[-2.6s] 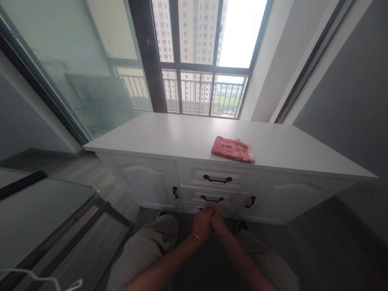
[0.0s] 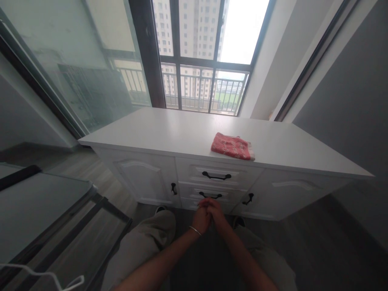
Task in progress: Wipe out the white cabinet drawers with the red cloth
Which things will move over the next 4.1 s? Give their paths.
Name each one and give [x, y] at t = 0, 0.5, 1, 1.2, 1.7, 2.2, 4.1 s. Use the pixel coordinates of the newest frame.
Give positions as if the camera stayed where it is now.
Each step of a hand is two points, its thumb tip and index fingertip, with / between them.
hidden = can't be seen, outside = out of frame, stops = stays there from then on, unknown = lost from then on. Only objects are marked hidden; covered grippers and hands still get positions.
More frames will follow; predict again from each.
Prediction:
right hand: [208, 211]/[202, 206] [209, 218]/[201, 212] [209, 216]/[199, 207] [209, 216]/[200, 206] [209, 219]/[199, 211] [210, 217]/[199, 207] [208, 213]/[202, 207]

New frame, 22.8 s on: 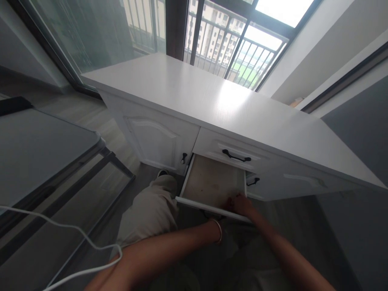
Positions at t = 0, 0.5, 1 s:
red cloth: [231, 205] [264, 188] [285, 186]
white drawer with black handle: hidden [215, 204] [217, 189]
right hand: [231, 203]/[233, 205] [278, 194]/[278, 194] [299, 185]/[294, 182]

